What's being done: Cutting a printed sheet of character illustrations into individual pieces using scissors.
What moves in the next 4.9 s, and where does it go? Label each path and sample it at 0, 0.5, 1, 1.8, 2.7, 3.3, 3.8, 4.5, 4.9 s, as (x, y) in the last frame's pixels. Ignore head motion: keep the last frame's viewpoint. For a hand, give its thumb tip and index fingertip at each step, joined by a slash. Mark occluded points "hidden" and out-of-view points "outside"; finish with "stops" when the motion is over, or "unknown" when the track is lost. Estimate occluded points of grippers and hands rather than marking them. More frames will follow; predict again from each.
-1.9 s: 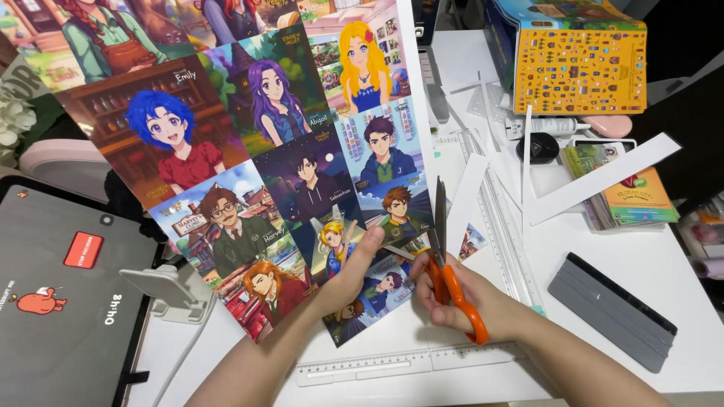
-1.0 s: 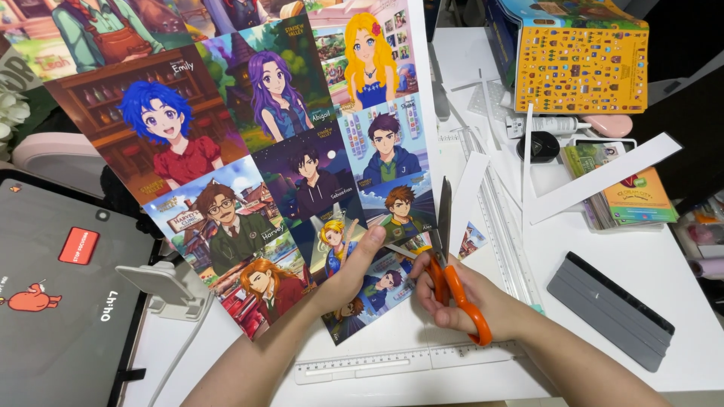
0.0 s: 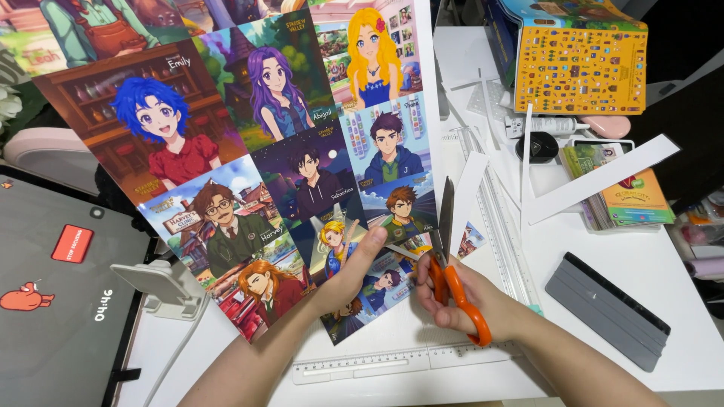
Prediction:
printed character illustration sheet: (294, 137) (291, 132) (292, 134) (295, 136) (301, 141) (302, 140) (297, 129) (308, 128) (306, 130)
left hand: (380, 233)/(390, 214) (379, 230)/(397, 213) (379, 232)/(392, 213) (379, 235)/(384, 217) (382, 239)/(384, 221) (384, 232)/(399, 213) (380, 225)/(399, 209) (380, 226)/(391, 211) (380, 224)/(411, 215)
right hand: (439, 320)/(423, 287) (443, 321)/(420, 288) (440, 321)/(419, 287) (437, 321)/(421, 288) (430, 315)/(428, 286) (424, 314)/(431, 287) (435, 319)/(425, 283) stops

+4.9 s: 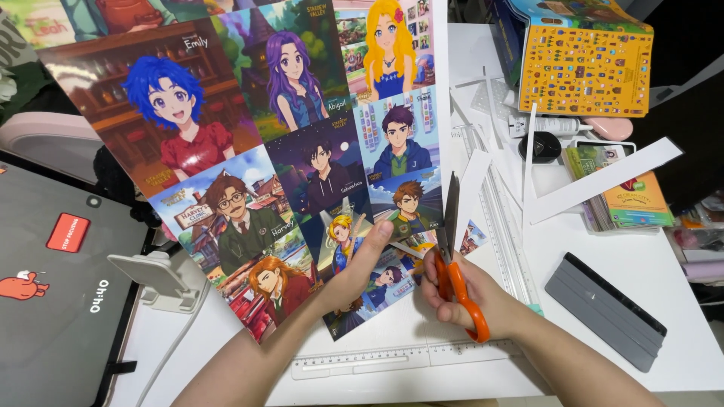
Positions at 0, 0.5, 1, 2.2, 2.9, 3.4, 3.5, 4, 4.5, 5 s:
printed character illustration sheet: (309, 128) (310, 132) (309, 135) (310, 137) (308, 136) (308, 137) (309, 136) (308, 133) (348, 94) (351, 84)
orange-handled scissors: (448, 263) (451, 260) (449, 258) (445, 254) (450, 249) (452, 248) (453, 247) (457, 248) (480, 235) (480, 227)
left hand: (388, 224)/(414, 214) (390, 224)/(409, 211) (391, 222)/(415, 214) (390, 222)/(408, 211) (393, 223)/(399, 214) (392, 227)/(386, 218) (393, 225)/(394, 214) (402, 233)/(407, 232) (218, 155)/(342, 125) (292, 167)/(280, 109)
right hand: (442, 317)/(436, 286) (442, 308)/(436, 284) (440, 307)/(435, 283) (427, 297)/(432, 280) (428, 292)/(439, 275) (427, 289)/(445, 273) (427, 287)/(446, 275) (430, 287)/(448, 274) (449, 268)/(463, 250) (453, 264)/(470, 246)

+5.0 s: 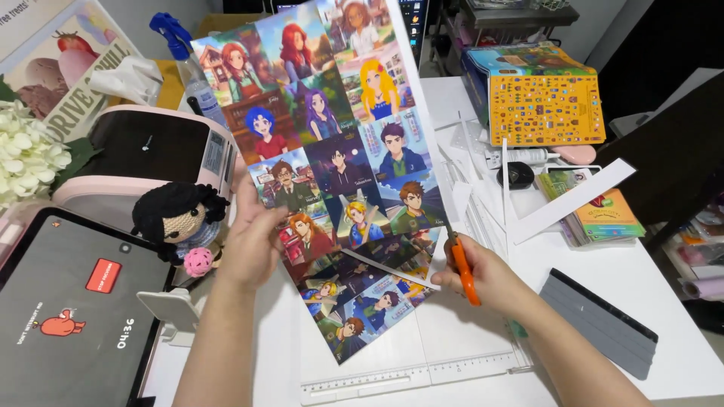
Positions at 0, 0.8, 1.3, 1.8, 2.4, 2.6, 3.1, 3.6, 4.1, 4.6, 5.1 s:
printed character illustration sheet: (330, 138) (305, 127) (323, 131) (362, 155) (374, 153) (373, 151) (380, 155) (381, 160) stops
orange-handled scissors: (456, 246) (454, 255) (453, 253) (471, 247) (477, 248) (487, 255) (484, 250) stops
left hand: (285, 210)/(273, 162) (249, 197)/(231, 171) (261, 203)/(243, 175) (296, 214)/(292, 187) (304, 212)/(296, 181) (300, 207)/(296, 176) (307, 214)/(301, 183) (310, 220)/(300, 190) (309, 219)/(299, 192) stops
right hand: (435, 282)/(449, 265) (438, 294)/(445, 281) (440, 291)/(442, 281) (445, 284)/(446, 267) (461, 285)/(455, 268) (497, 300)/(468, 281) (454, 284)/(450, 262) (450, 276)/(453, 264) (448, 273)/(452, 263) stops

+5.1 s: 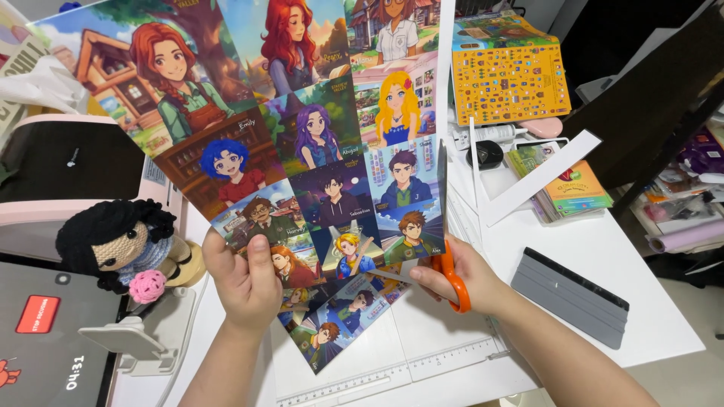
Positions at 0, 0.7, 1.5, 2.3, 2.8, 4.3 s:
printed character illustration sheet: (326, 166) (327, 168) (320, 155) (345, 169) (346, 193) (345, 198)
orange-handled scissors: (445, 249) (450, 254) (441, 239) (461, 237) stops
left hand: (254, 240)/(237, 213) (256, 242)/(242, 217) (249, 227)/(235, 194) (258, 232)/(250, 196) (290, 241)/(272, 204) (300, 247)/(288, 217)
right hand: (410, 274)/(418, 268) (409, 275)/(417, 266) (421, 282)/(425, 272) (442, 292)/(433, 268) (422, 275)/(410, 234) (414, 269)/(407, 229)

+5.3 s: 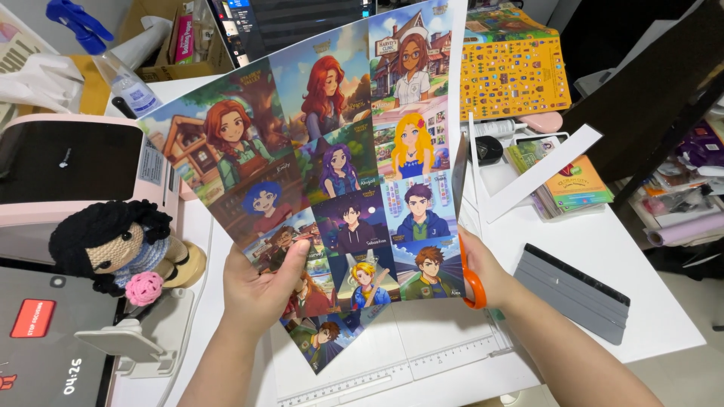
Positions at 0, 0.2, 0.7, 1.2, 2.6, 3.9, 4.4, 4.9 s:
printed character illustration sheet: (345, 196) (344, 196) (345, 197) (345, 199) (346, 201) (365, 211) stops
orange-handled scissors: (462, 239) (461, 239) (461, 240) (461, 242) (466, 279) (477, 265) (484, 276) (484, 277)
left hand: (307, 245)/(292, 212) (306, 248)/(289, 217) (305, 249)/(290, 217) (307, 249)/(290, 215) (304, 250)/(294, 243) (320, 255)/(315, 227) (324, 257)/(321, 244) (324, 258)/(318, 242)
right hand: (421, 262)/(415, 223) (421, 261)/(414, 222) (428, 246)/(414, 221) (427, 258)/(414, 222) (424, 287)/(414, 232) (446, 285)/(426, 225) (439, 289)/(425, 220) (438, 289)/(425, 218)

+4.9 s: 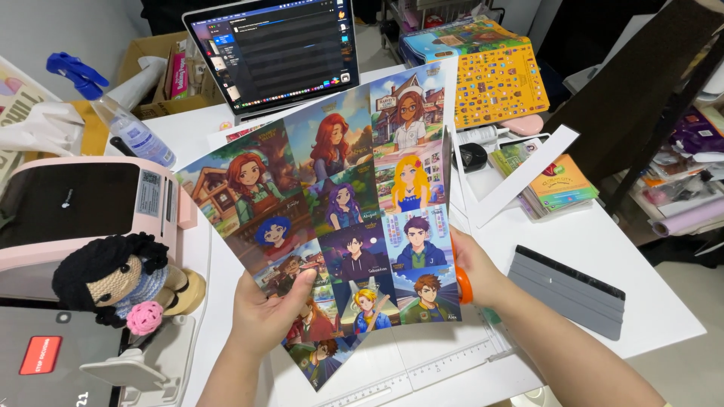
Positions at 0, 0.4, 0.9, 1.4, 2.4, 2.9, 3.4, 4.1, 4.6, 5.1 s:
printed character illustration sheet: (350, 226) (350, 226) (349, 228) (362, 237) (362, 238) (362, 240) (362, 239) (361, 239) (368, 244) (332, 222)
orange-handled scissors: (463, 279) (463, 280) (463, 281) (470, 278) (471, 278) (471, 280) (471, 280) (471, 281) (476, 276) (485, 199)
left hand: (310, 273)/(304, 258) (310, 273)/(300, 249) (310, 272)/(304, 254) (319, 278)/(313, 257) (320, 281)/(316, 261) (319, 279)/(313, 254) (320, 280)/(312, 253) (320, 282)/(309, 253) (324, 284)/(317, 257) (289, 261)/(266, 233)
right hand: (419, 294)/(405, 227) (420, 292)/(408, 226) (417, 290)/(405, 231) (424, 280)/(418, 223) (428, 276)/(418, 221) (427, 278)/(418, 223) (427, 275)/(417, 223) (428, 279)/(419, 223) (432, 268)/(422, 224) (445, 218)/(464, 216)

